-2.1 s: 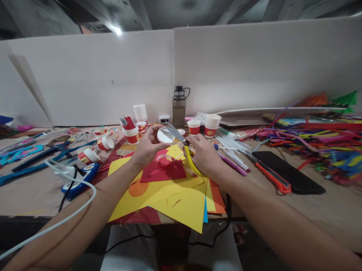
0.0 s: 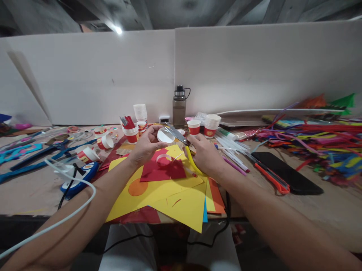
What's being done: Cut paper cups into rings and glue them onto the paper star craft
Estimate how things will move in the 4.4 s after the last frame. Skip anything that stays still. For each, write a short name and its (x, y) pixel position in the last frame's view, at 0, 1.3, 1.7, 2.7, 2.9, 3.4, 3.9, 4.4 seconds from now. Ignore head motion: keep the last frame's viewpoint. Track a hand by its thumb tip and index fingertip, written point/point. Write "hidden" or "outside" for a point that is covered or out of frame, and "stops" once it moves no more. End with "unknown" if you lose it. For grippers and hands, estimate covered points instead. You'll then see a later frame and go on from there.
left hand: (169, 144)/(164, 128) (166, 142)/(167, 127) (165, 141)/(166, 129) (161, 137)/(170, 134) (162, 139)/(171, 136) (158, 136)/(169, 135) (161, 138)/(170, 134) (157, 133)/(167, 133)

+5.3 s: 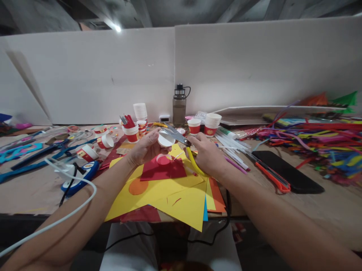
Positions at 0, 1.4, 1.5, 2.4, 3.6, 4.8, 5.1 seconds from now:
white paper cup base: (166, 139) (166, 139) (166, 139) (160, 136) (165, 139) (157, 139) (161, 136)
left hand: (159, 132)/(168, 132) (160, 134)/(168, 133) (159, 134)/(168, 132) (149, 122)/(166, 132) (156, 126)/(168, 134) (153, 123)/(165, 137) (156, 128)/(165, 128)

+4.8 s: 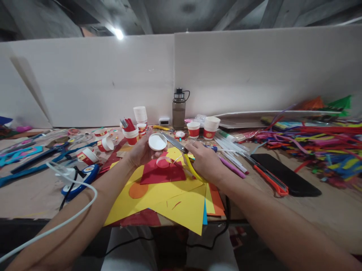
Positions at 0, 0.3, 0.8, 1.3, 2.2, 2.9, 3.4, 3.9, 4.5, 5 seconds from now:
white paper cup base: (157, 142) (161, 139) (162, 138) (155, 138) (158, 154) (153, 153) stops
scissors with yellow and red handles: (186, 154) (192, 144) (193, 147) (195, 149) hidden hidden (191, 164) stops
left hand: (153, 127)/(165, 141) (156, 132)/(165, 132) (165, 146)/(163, 131) (153, 134)/(159, 132) (164, 158)/(159, 159) (155, 159)/(152, 159) stops
right hand: (188, 156)/(184, 147) (189, 148)/(188, 145) (192, 152)/(193, 150) (199, 154)/(198, 151) (179, 157)/(178, 158) (163, 156)/(166, 151) (194, 187)/(196, 187) (176, 153)/(176, 151) (175, 152)/(175, 152) (172, 151)/(174, 151)

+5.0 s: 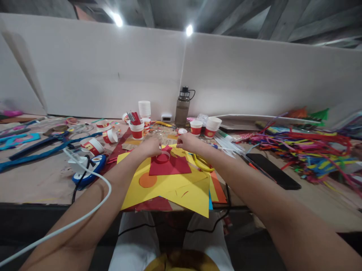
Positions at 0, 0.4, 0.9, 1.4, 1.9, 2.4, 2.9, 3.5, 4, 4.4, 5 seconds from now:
white paper cup base: (160, 146) (160, 146) (159, 139) (173, 143) (176, 142) (143, 143) hidden hidden hidden hidden hidden
left hand: (162, 152)/(159, 153) (163, 153)/(159, 152) (171, 142)/(165, 144) (171, 126)/(182, 137) (180, 137)/(182, 137) (142, 148)/(144, 141) (168, 161)/(167, 151) (169, 162)/(170, 150) stops
right hand: (178, 146)/(179, 146) (176, 149)/(179, 148) (178, 146)/(181, 152) (173, 153)/(176, 134) (176, 149)/(176, 136) (187, 146)/(188, 147) (189, 160)/(186, 157) (196, 150)/(196, 148) (220, 164)/(218, 160) (239, 172)/(239, 169) (226, 154)/(228, 155)

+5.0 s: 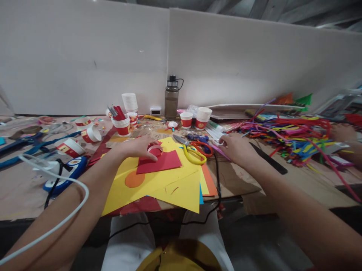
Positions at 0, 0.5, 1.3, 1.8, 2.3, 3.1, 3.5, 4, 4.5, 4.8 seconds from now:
scissors with yellow and red handles: (189, 148) (189, 148) (172, 138) (176, 139) (174, 137) (177, 142) stops
red paper cup ring: (155, 151) (150, 149) (151, 149) (152, 149) (151, 147) stops
left hand: (158, 160)/(160, 145) (153, 157)/(153, 143) (150, 136)/(148, 138) (150, 144)/(147, 147) (150, 144)/(146, 147) (147, 143)/(146, 146) (150, 137)/(147, 143) (152, 151)/(152, 141) stops
right hand: (217, 145)/(219, 146) (192, 152)/(195, 148) (180, 149)/(179, 142) (182, 150)/(182, 147) (176, 147)/(176, 145) (155, 153)/(154, 139) (155, 152)/(155, 141) (160, 143)/(159, 138) (163, 143)/(161, 140) (165, 141)/(163, 138)

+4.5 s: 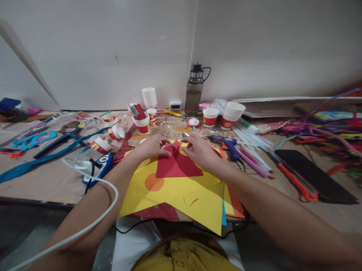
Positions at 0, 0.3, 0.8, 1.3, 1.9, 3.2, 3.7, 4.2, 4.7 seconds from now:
blue hot glue gun: (229, 143) (229, 143) (229, 143) (229, 143) (227, 143) (217, 127) (213, 131) stops
left hand: (171, 155)/(170, 144) (172, 154)/(170, 143) (172, 148)/(169, 141) (171, 154)/(170, 142) (172, 154)/(170, 144) (171, 155)/(170, 144) (171, 153)/(170, 141) (177, 154)/(178, 137) (172, 157)/(173, 136)
right hand: (182, 147)/(180, 143) (184, 145)/(183, 141) (188, 142)/(186, 140) (221, 127)/(220, 125) (226, 152)/(233, 148) (208, 141)/(209, 136) (204, 143)/(206, 138) stops

